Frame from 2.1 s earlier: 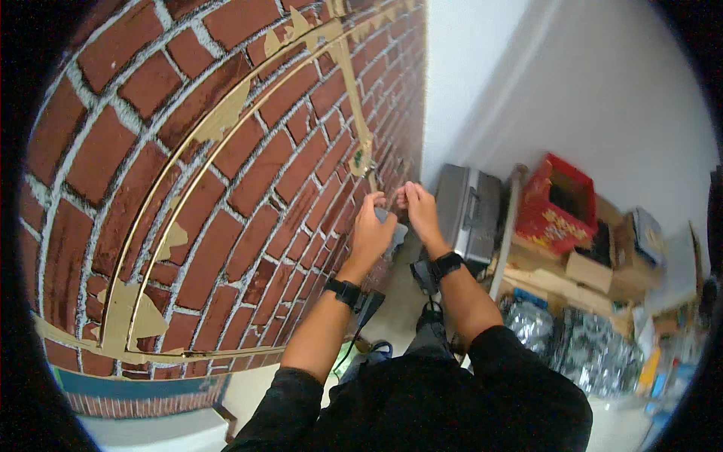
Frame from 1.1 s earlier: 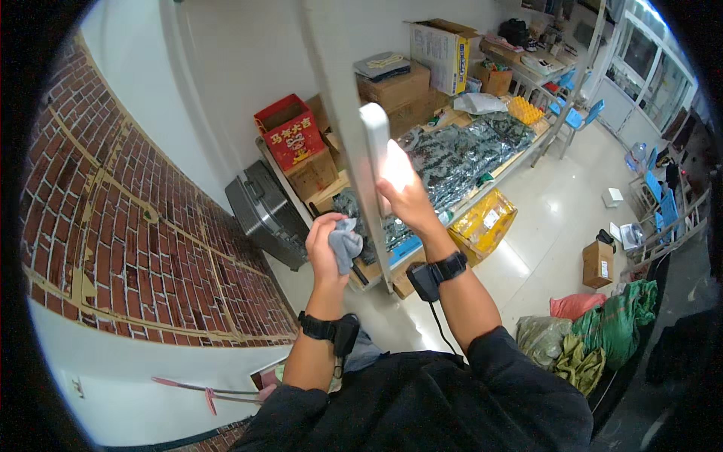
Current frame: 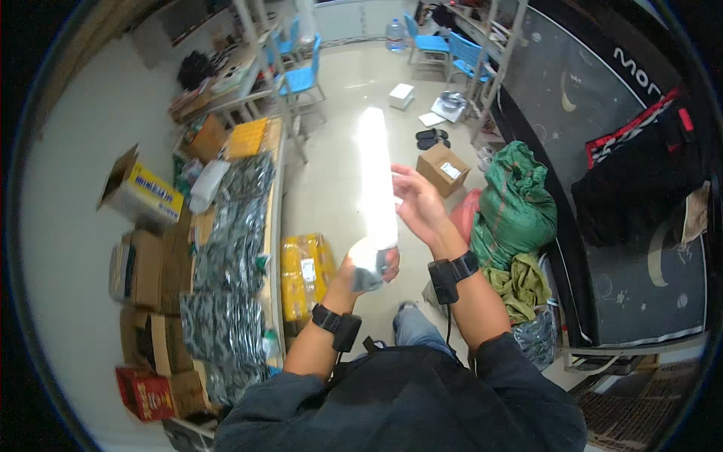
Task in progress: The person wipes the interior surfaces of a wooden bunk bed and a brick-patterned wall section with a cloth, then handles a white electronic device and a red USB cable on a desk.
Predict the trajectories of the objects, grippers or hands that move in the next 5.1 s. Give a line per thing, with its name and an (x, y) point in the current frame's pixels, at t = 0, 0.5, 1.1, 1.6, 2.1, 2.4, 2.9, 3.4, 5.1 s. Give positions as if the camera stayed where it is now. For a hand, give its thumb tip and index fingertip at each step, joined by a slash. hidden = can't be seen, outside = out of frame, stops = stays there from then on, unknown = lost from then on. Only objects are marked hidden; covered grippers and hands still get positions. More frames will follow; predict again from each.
gray cloth: (367, 275) (391, 159) (390, 91) (382, 63) (383, 48) (379, 35) (378, 26) (405, 13) hidden
white LED light bar: (377, 183) (395, 95) (402, 53) (397, 42) (397, 32) (399, 25) (401, 16) (422, 12) (441, 16)
left hand: (371, 234)/(390, 234) (388, 130)/(399, 137) (391, 74)/(396, 83) (383, 51)/(386, 59) (386, 40)/(389, 45) (388, 30)/(388, 36) (383, 23)/(384, 25) (406, 10)/(408, 10) (468, 13)/(470, 14)
right hand: (397, 177)/(390, 164) (406, 89)/(410, 81) (419, 32)/(422, 30) (403, 33)/(405, 34) (390, 33)/(389, 36) (392, 26)/(392, 29) (399, 18)/(400, 21) (420, 12)/(419, 14) (435, 13)/(435, 15)

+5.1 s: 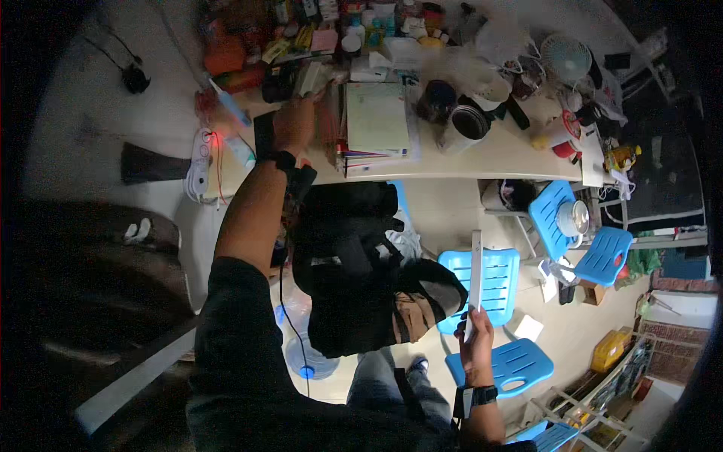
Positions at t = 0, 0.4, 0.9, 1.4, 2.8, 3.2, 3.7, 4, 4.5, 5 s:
gray cloth: hidden (310, 121) (334, 187) (362, 243) (416, 378) (428, 395) (433, 401) (457, 411) (448, 426) hidden
white LED light bar: (476, 282) (475, 265) (508, 200) (561, 239) (605, 304) (575, 313) (557, 291) (508, 334) (530, 377) (526, 398)
red multi-head USB cable: hidden (337, 86) (408, 127) (445, 165) (504, 348) (487, 370) (467, 368) (480, 387) (472, 411) (459, 436)
left hand: (314, 104)/(313, 99) (319, 77)/(317, 75) (372, 121)/(352, 111) (413, 171)/(388, 162) (494, 329)/(485, 308) (501, 352)/(479, 346) (482, 355)/(473, 352) (513, 383)/(500, 353) (491, 398)/(486, 393) (469, 420)/(467, 435)
right hand: (476, 308)/(471, 304) (465, 301)/(463, 285) (495, 232)/(482, 203) (561, 268)/(537, 226) (564, 358)/(577, 308) (534, 359)/(546, 316) (511, 355)/(535, 319) (489, 386)/(514, 350) (545, 405)/(555, 369) (551, 418)/(552, 385)

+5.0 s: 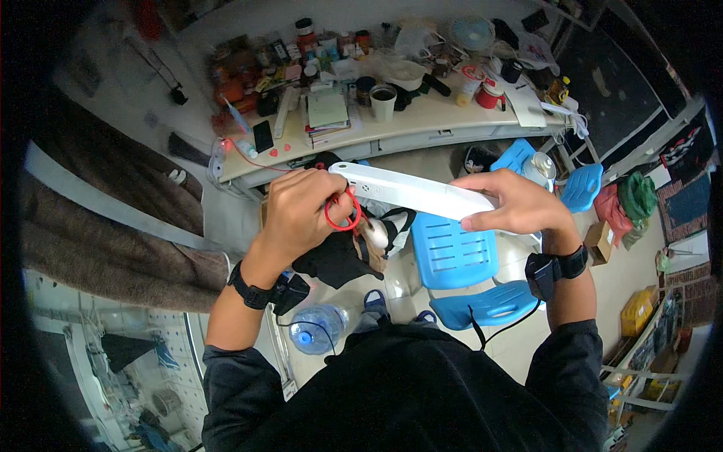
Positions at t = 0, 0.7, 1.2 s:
white LED light bar: (411, 192) (411, 183) (408, 178)
red multi-head USB cable: (345, 209) (337, 224) (338, 226)
right hand: (466, 225)/(449, 194) (467, 216)/(452, 183) (459, 215)/(447, 171)

